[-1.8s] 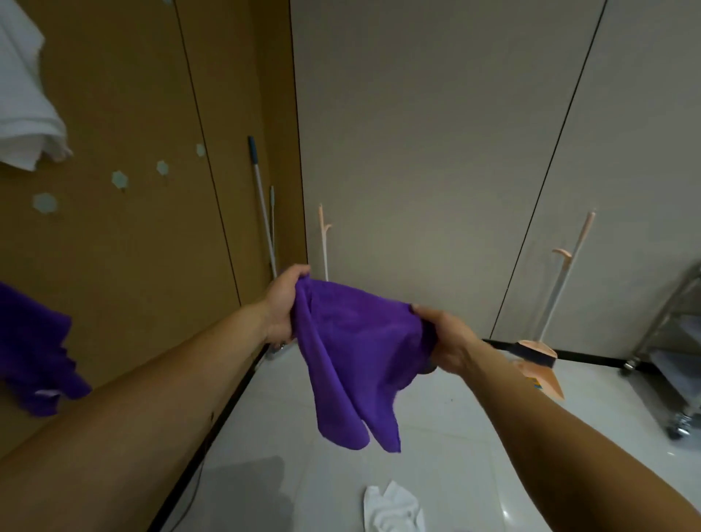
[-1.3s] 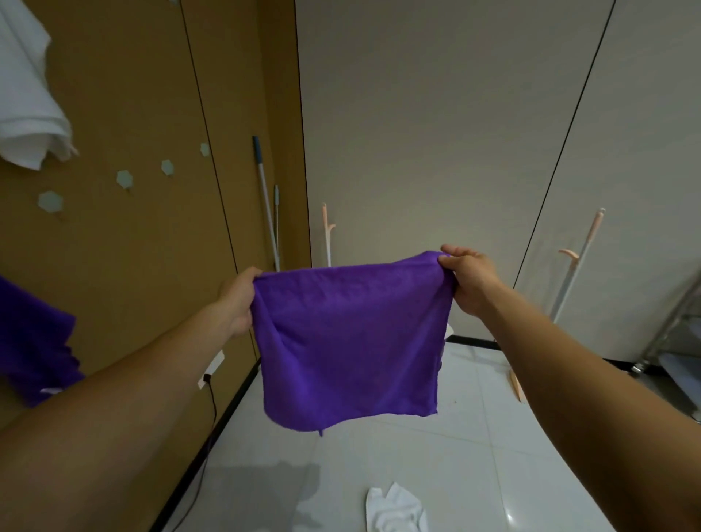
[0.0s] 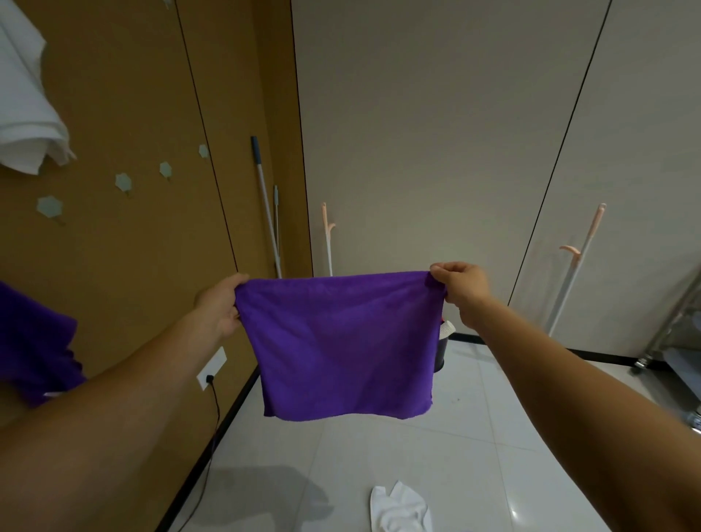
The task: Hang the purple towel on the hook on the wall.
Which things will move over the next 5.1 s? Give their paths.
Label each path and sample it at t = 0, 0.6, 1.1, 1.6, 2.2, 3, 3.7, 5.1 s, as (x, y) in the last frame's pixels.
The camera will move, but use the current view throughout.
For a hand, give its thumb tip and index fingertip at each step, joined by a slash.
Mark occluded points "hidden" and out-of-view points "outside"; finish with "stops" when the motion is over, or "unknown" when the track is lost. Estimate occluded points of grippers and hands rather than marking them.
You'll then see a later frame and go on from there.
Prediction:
purple towel: (345, 346) (354, 342) (374, 358) (323, 342) (189, 331) (122, 281) (97, 263) (119, 278)
left hand: (254, 279)/(256, 283) (252, 300)/(251, 301) (276, 319)/(281, 305) (221, 315)/(218, 318) (83, 274)/(92, 270) (75, 237)/(79, 243) (23, 230)/(8, 242) (93, 271)/(91, 261)
right hand: (432, 272)/(430, 270) (434, 259)/(433, 257) (435, 280)/(437, 266) (387, 272)/(388, 271) (211, 270)/(214, 262) (118, 225)/(125, 223) (69, 216)/(78, 218) (111, 255)/(97, 247)

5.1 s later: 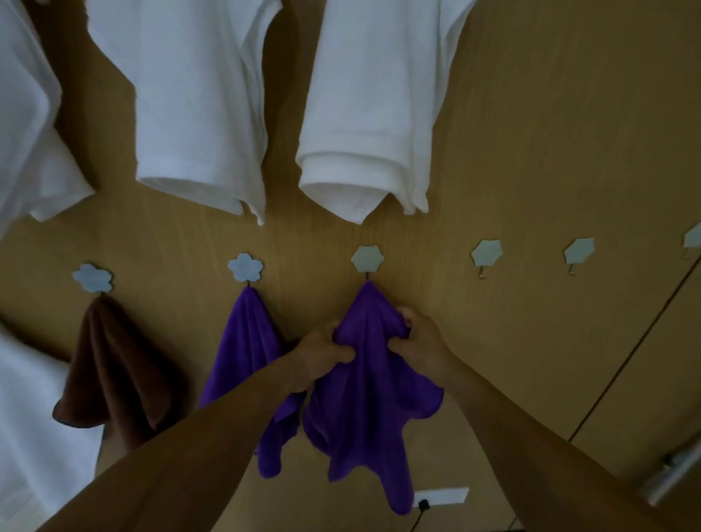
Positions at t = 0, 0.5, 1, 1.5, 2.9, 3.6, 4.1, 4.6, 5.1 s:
purple towel: (370, 389) (367, 367) (362, 374) (351, 378) hidden hidden hidden hidden hidden
left hand: (352, 360)/(362, 343) (351, 362)/(340, 336) (333, 384)/(332, 359) (335, 399)/(339, 396) unknown
right hand: (392, 345)/(383, 329) (388, 363)/(394, 328) (387, 388)/(384, 357) (390, 401)/(398, 375) unknown

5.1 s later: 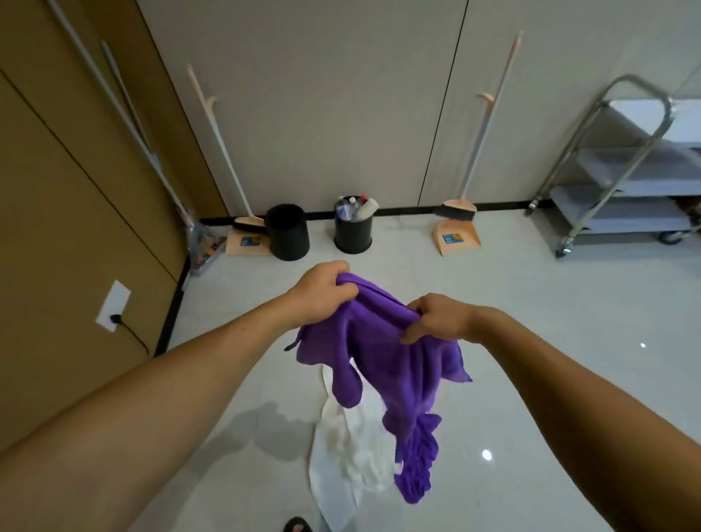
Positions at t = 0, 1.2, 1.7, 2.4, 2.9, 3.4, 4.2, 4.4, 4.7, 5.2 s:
purple towel: (383, 346) (296, 276) (309, 270) (309, 273) (314, 257) (306, 299) (291, 272) (285, 259) (290, 265) (292, 285)
left hand: (353, 286)/(349, 292) (265, 243)/(276, 242) (273, 178)/(308, 171) (244, 148)/(270, 146) (246, 156)/(267, 154) (219, 247)/(221, 245) (145, 214)/(152, 212) (138, 210)/(132, 213) (130, 207)/(131, 215) (127, 231)/(137, 230)
right hand: (403, 340)/(399, 335) (293, 208)/(300, 186) (330, 182)/(364, 202) (345, 224)/(336, 263) (330, 205)/(305, 226) (363, 218)/(367, 216) (380, 171)/(381, 174) (380, 185)/(386, 173) (380, 162)/(384, 161) (375, 177)/(377, 161)

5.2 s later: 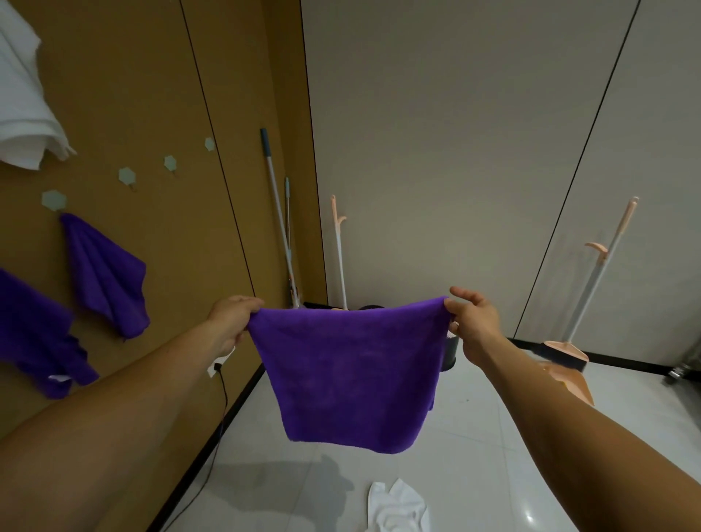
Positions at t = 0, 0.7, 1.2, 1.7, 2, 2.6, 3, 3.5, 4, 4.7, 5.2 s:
purple towel: (353, 375) (330, 374) (281, 323) (232, 301) (213, 287) (162, 250) (160, 259) (161, 274) (159, 276) (160, 277) (184, 265)
left hand: (258, 305)/(264, 305) (256, 324)/(249, 327) (192, 261)/(183, 260) (168, 224)/(163, 229) (164, 214)/(159, 218) (113, 177)/(114, 183) (119, 201)/(124, 214) (139, 207)/(124, 200) (148, 216)/(132, 193) (162, 259)/(155, 264) (199, 289)/(196, 283)
right hand: (444, 303)/(448, 291) (378, 307)/(386, 308) (293, 245)/(288, 240) (205, 220)/(213, 219) (195, 210)/(201, 210) (147, 171)/(155, 174) (144, 184)/(150, 187) (149, 195)/(144, 188) (155, 212)/(141, 199) (182, 244)/(176, 239) (223, 272)/(228, 266)

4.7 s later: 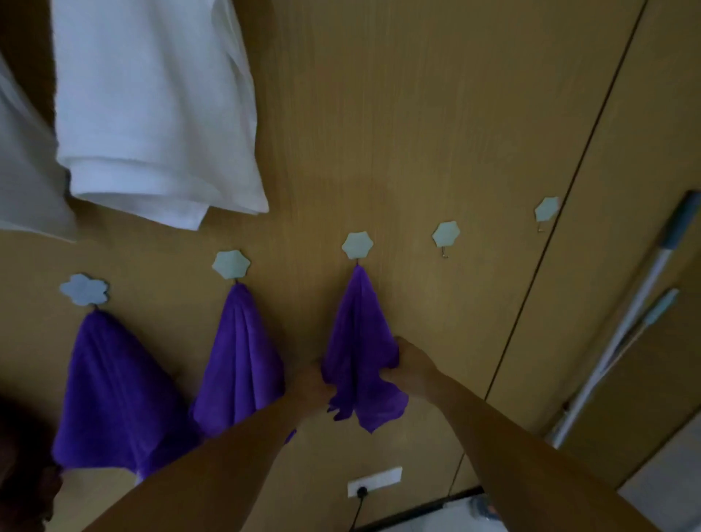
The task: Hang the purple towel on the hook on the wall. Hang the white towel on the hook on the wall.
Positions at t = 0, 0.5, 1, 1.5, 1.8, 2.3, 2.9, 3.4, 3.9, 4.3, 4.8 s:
purple towel: (361, 353) (341, 387) stops
left hand: (337, 388)/(330, 379) (346, 494)/(359, 457) outside unknown
right hand: (381, 375)/(384, 352) (399, 510)/(423, 486) outside unknown

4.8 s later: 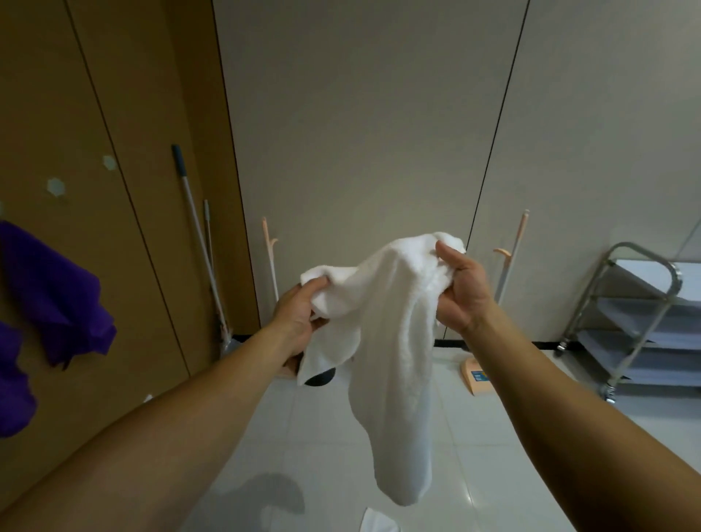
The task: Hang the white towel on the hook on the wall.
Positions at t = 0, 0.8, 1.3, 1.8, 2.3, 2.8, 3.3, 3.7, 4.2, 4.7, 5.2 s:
white towel: (392, 346) (389, 360) (368, 374) (344, 369) (356, 373) (341, 381) (278, 355) (211, 294) (142, 254) (50, 155) outside
left hand: (329, 282)/(327, 280) (344, 289)/(359, 288) (311, 290)/(308, 295) (263, 298)/(262, 299) (258, 307)/(249, 307) (245, 313)/(242, 313) (198, 315)/(187, 322) (118, 231)/(110, 241) (88, 178)/(72, 183) outside outside
right hand: (430, 244)/(405, 246) (444, 274)/(445, 267) (451, 313)/(458, 323) (436, 300)/(437, 312) (442, 309)/(439, 323) (405, 312)/(411, 306) (331, 270)/(340, 274) (262, 215)/(261, 211) (137, 168)/(153, 177) (51, 69)/(71, 82) outside

